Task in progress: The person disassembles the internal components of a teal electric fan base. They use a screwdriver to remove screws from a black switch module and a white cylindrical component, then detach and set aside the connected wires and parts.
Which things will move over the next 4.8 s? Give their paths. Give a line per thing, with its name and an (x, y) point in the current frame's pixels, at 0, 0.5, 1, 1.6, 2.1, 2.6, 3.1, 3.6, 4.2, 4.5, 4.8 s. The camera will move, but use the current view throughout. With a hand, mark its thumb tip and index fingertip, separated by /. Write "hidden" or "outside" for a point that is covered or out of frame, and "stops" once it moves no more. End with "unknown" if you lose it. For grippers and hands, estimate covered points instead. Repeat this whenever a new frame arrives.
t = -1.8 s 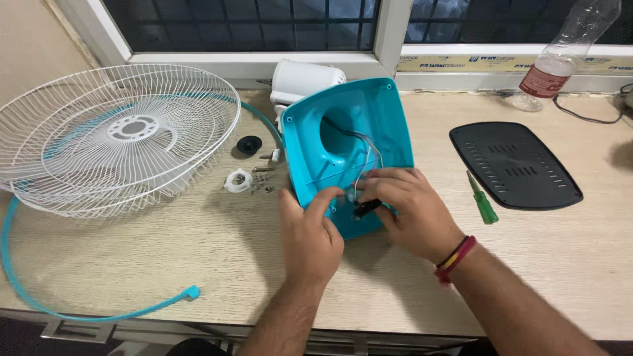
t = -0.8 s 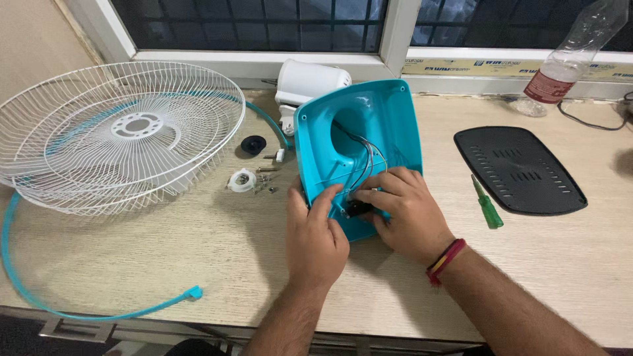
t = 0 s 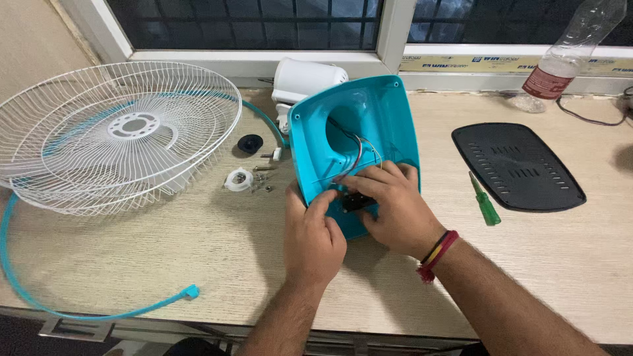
black switch module: (358, 202) (363, 198) stops
left hand: (324, 216)/(333, 192) (348, 210)/(341, 194) (350, 208)/(343, 194) (353, 207)/(347, 193) (353, 207)/(348, 193) (360, 217)/(348, 190) (356, 216)/(351, 194) (358, 220)/(351, 193) (342, 215)/(347, 185) stops
right hand: (363, 219)/(337, 182) (365, 213)/(351, 189) (386, 205)/(394, 176) (390, 201)/(403, 166) (392, 197)/(389, 175) (393, 198)/(391, 175) (382, 202)/(372, 181) (386, 202)/(374, 185) (384, 202)/(372, 186) stops

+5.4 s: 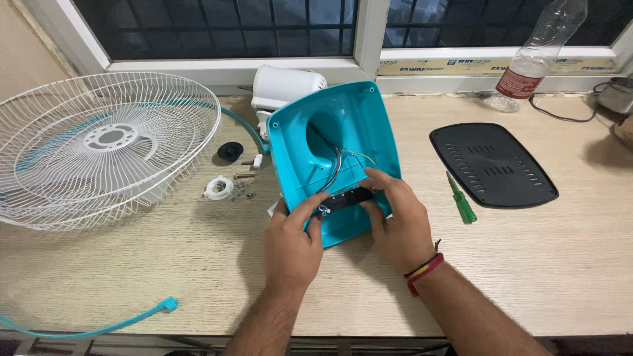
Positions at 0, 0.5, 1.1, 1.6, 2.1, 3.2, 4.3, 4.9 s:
right hand: (365, 204)/(367, 171) (365, 205)/(366, 175) (366, 203)/(371, 168) (365, 204)/(378, 163) (362, 205)/(363, 182) (355, 208)/(356, 184) (359, 207)/(380, 167) (394, 182)/(392, 181)

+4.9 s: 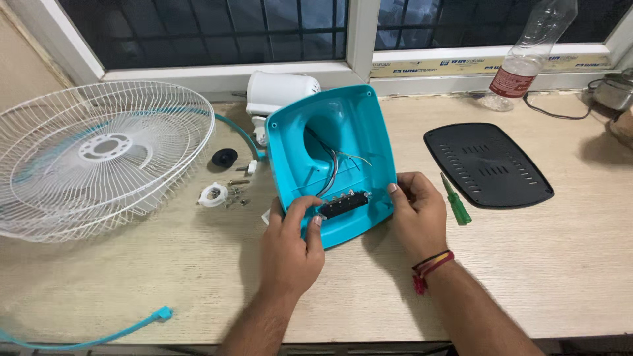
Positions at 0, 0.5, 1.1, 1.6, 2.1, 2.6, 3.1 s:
teal fan base with white motor housing: (330, 163) (346, 160) stops
left hand: (316, 220)/(317, 202) (320, 208)/(321, 192) (321, 209)/(321, 194) (322, 208)/(321, 193) (322, 209)/(321, 194) (333, 214)/(319, 193) (332, 212)/(319, 192)
right hand: (390, 185)/(388, 184) (395, 200)/(408, 182) (365, 209)/(371, 190) stops

